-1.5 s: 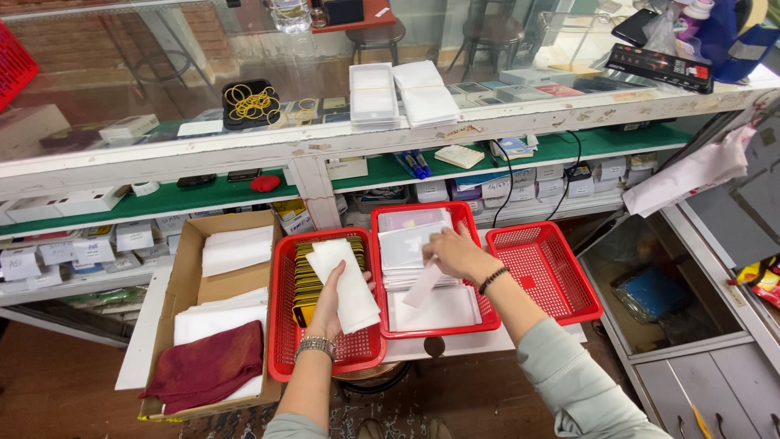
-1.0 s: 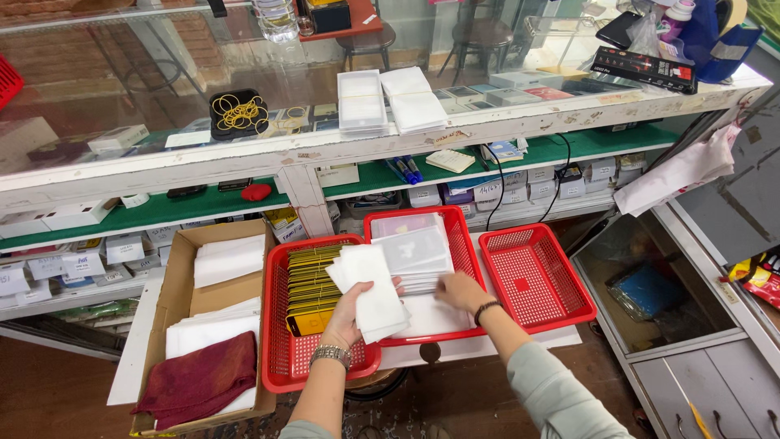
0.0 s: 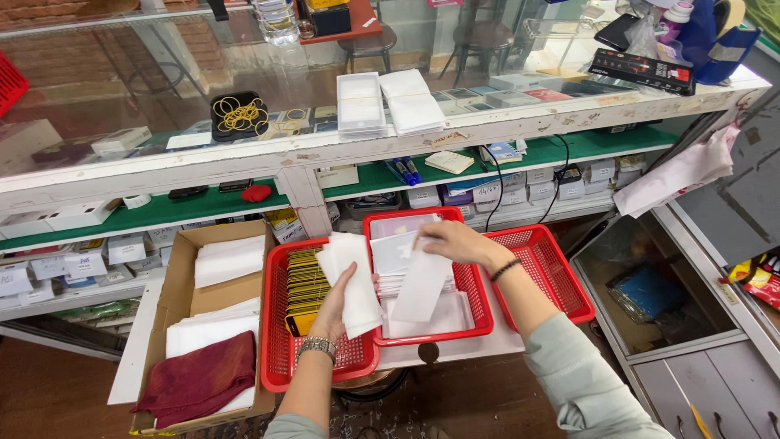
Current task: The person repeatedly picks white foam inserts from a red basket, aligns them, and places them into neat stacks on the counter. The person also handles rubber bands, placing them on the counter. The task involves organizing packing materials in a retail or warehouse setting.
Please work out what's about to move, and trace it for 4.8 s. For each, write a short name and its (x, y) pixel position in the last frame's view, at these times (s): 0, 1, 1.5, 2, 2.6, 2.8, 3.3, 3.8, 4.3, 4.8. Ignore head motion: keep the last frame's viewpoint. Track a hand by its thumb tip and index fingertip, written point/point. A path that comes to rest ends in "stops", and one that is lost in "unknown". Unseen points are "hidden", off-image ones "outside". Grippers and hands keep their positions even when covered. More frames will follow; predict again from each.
stack of white foam inserts: (351, 283) (346, 282) (344, 284) (384, 299) (367, 280) (370, 279) (348, 276) (389, 287) (376, 282) (355, 280)
white foam insert: (422, 282) (350, 280) (348, 282) hidden hidden hidden hidden hidden hidden hidden
white foam insert: hidden (420, 314) (423, 314) (398, 291) (368, 275) (371, 274) (350, 271) hidden hidden hidden
translucent white insert: hidden hidden hidden hidden (421, 316) (421, 316) (430, 276) (394, 283) (381, 280) (357, 278)
translucent white insert: hidden hidden hidden hidden hidden hidden hidden (437, 316) (437, 316) (439, 301)
left hand: (355, 263)/(377, 273) (342, 276)/(368, 265) (343, 281)/(363, 268) (370, 267)/(396, 276) (362, 274)/(390, 265) (365, 270)/(393, 264) (355, 259)/(371, 265) (385, 278)/(406, 275) (374, 275)/(395, 267) (356, 263)/(378, 263)
right hand: (428, 251)/(420, 244) (442, 323)/(442, 297) (441, 310)/(441, 290) (392, 254)/(387, 252) (437, 321)/(439, 296) (437, 322)/(441, 295) (440, 253)/(429, 251) (424, 230)/(429, 225) (433, 321)/(442, 293) (455, 277)/(446, 276)

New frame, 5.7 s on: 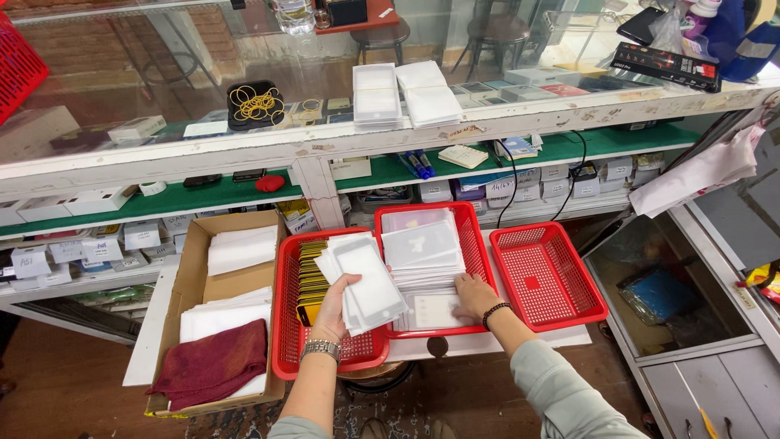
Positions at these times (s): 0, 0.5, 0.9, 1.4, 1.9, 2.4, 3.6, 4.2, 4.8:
stack of white foam inserts: (363, 283) (348, 281) (400, 293) (362, 283) (353, 282) (404, 297) (370, 280) (369, 283) (359, 277)
translucent white insert: (436, 311) (441, 299) (403, 281) (367, 276) (358, 275) hidden hidden hidden hidden
white insert with blue writing: hidden hidden (440, 308) (440, 308) (440, 308) (410, 281) (374, 270) hidden hidden
translucent white insert: hidden hidden hidden hidden hidden (455, 308) (428, 278) (375, 280) (366, 274)
translucent white insert: hidden hidden hidden hidden hidden hidden hidden (428, 312) (452, 284)
left hand: (357, 277)/(372, 272) (347, 265)/(366, 264) (395, 278)/(420, 282) (359, 281)/(372, 277) (350, 282)/(366, 273) (400, 282)/(427, 287) (352, 268)/(371, 268) (366, 281)/(373, 278) (357, 275)/(366, 274)
right hand: (453, 315)/(457, 283) (457, 277)/(447, 271) (392, 244)/(385, 229) (449, 320)/(451, 289) (461, 293)/(450, 280) (401, 242)/(395, 230) (426, 240)/(418, 223) (449, 320)/(452, 289) (459, 260)/(454, 251)

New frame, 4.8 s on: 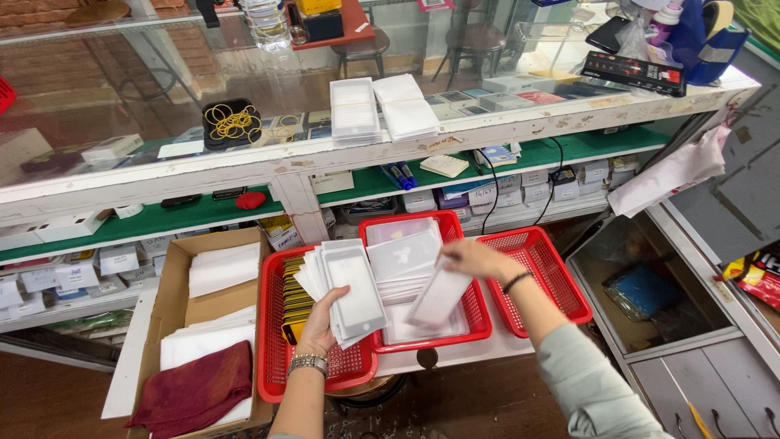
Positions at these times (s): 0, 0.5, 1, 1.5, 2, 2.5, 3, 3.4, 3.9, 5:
stack of white foam inserts: (347, 290) (396, 295) (399, 235) (399, 244) (401, 241) (384, 243) (313, 248) (294, 228) (294, 225) (335, 245)
yellow rubber band: hidden hidden hidden hidden hidden hidden (293, 140) (307, 131) (315, 129) (376, 241)
translucent white insert: (441, 293) (404, 290) hidden hidden hidden hidden hidden hidden hidden hidden
left hand: (345, 289)/(354, 287) (389, 293)/(397, 286) (394, 251)/(375, 229) (395, 254)/(371, 221) (404, 255)/(370, 236) (388, 246)/(369, 244) (311, 238)/(318, 236) (295, 219)/(301, 218) (296, 217)/(308, 218) (329, 242)/(347, 235)
right hand: (446, 268)/(441, 259) (393, 245)/(399, 218) (403, 244)/(405, 225) (439, 226)/(424, 215) (428, 243)/(415, 240) (401, 247)/(400, 233) (328, 183)/(322, 171) (305, 157)/(302, 146) (321, 131)/(320, 123) (373, 229)/(370, 236)

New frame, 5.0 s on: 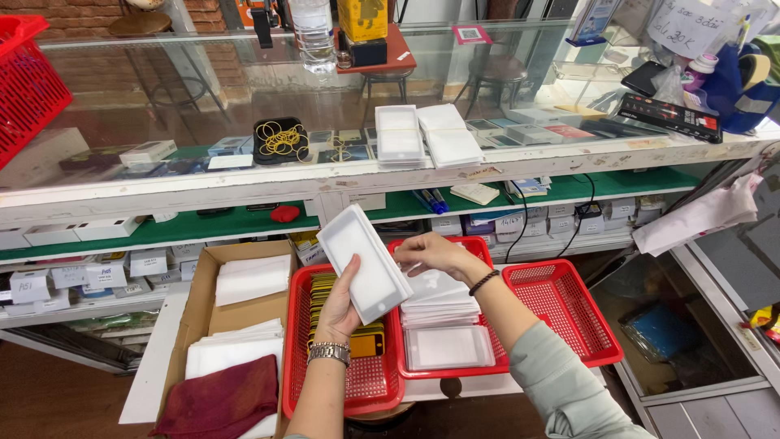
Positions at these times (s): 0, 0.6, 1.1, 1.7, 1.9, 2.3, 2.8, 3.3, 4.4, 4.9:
stack of white foam inserts: (364, 263) (407, 318) (411, 255) (390, 127) (389, 129) (392, 134) (396, 117) stops
stack of white foam inserts: hidden hidden hidden hidden hidden hidden hidden (434, 351) (433, 345) (378, 313)
yellow rubber band: (403, 262) (406, 257) (409, 253) (390, 126) (388, 128) (392, 132) (396, 115) stops
left hand: (355, 259)/(372, 253) (411, 307)/(411, 266) (402, 254)/(391, 241) (375, 140)/(366, 135) (377, 141)/(363, 127) (382, 155)/(365, 142) (383, 193)/(365, 173) (418, 306)/(420, 304) (427, 327)/(419, 302) (382, 313)/(387, 300)
right hand: (400, 250)/(395, 256) (386, 294)/(380, 292) (417, 262)/(411, 246) (400, 140)/(412, 133) (408, 148)/(419, 134) (436, 164)/(448, 142) (473, 181)/(473, 179) (454, 348)/(461, 330) (445, 336)/(444, 321) (448, 349)/(465, 311)

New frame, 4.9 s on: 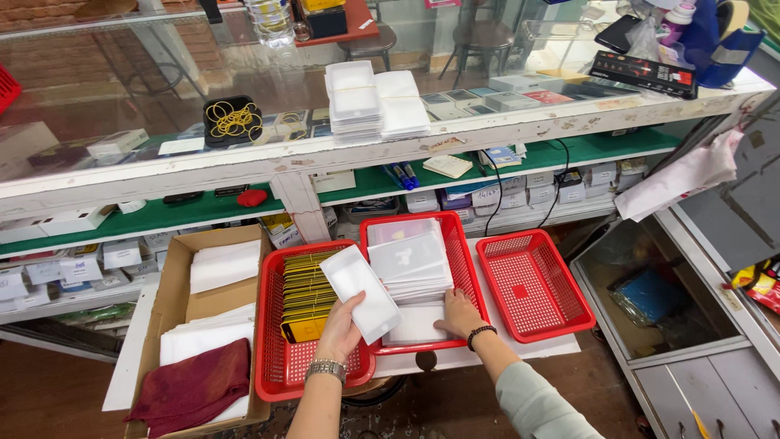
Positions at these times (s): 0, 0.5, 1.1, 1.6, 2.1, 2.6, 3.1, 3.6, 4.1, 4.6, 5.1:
stack of white foam inserts: (361, 293) (344, 278) (370, 300) (349, 294) (344, 297) (346, 285) (402, 303) (384, 286) (398, 293) (365, 299) (354, 299)
translucent white insert: hidden (421, 316) (374, 300) (353, 295) (348, 297) hidden hidden hidden hidden hidden hidden
translucent white insert: hidden hidden hidden (416, 322) (416, 322) (433, 301) (409, 303) (390, 291) hidden hidden hidden
translucent white insert: hidden hidden hidden hidden hidden hidden hidden (437, 271) (401, 291) (369, 297) (357, 296)
left hand: (363, 293)/(369, 279) (348, 281)/(355, 267) (368, 288)/(381, 288) (344, 281)/(372, 282) (341, 283)/(368, 284) (351, 269)/(371, 277) (402, 290)/(421, 297) (375, 278)/(388, 275) (395, 283)/(414, 281) (363, 289)/(385, 283) (350, 288)/(369, 281)
right hand: (433, 324)/(450, 287) (443, 302)/(437, 286) (438, 310)/(443, 302) (431, 330)/(445, 287) (429, 326)/(445, 289) (446, 275)/(441, 268) (404, 256)/(411, 252) (458, 238)/(453, 232) (415, 224)/(416, 221) (433, 324)/(456, 294) (436, 320)/(446, 313)

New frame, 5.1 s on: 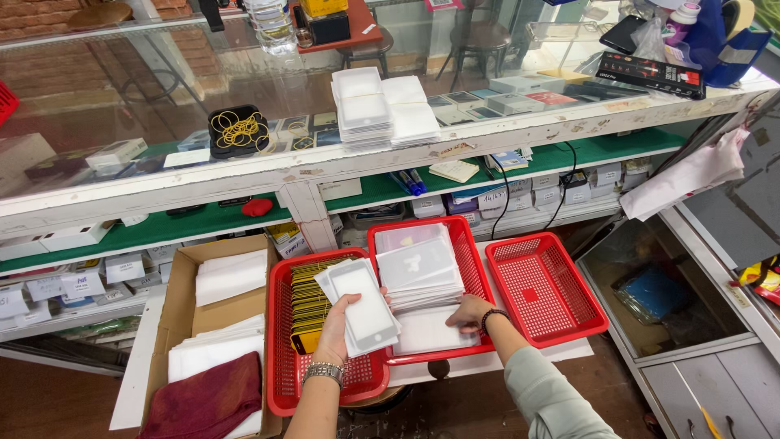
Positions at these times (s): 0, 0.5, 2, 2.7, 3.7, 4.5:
stack of white foam inserts: (361, 306) (370, 293) (372, 307) (370, 295) (361, 300) (364, 298)
pile of sleeved white inserts: (433, 329) (433, 335) (424, 268) (427, 266) (420, 277) (420, 277)
translucent white insert: hidden hidden (430, 267) (374, 285) (364, 294) hidden
translucent white insert: hidden hidden hidden (432, 262) (434, 254) (367, 295)
left hand: (358, 296)/(376, 288) (367, 285)/(386, 275) (373, 296)/(391, 292) (365, 293)/(376, 288) (358, 282)/(383, 283) (370, 300)/(375, 286)
right hand: (444, 325)/(453, 318) (440, 323)/(445, 300) (442, 279)/(453, 284) (444, 278)/(455, 277) (458, 267)/(460, 270) (452, 280)/(461, 275)

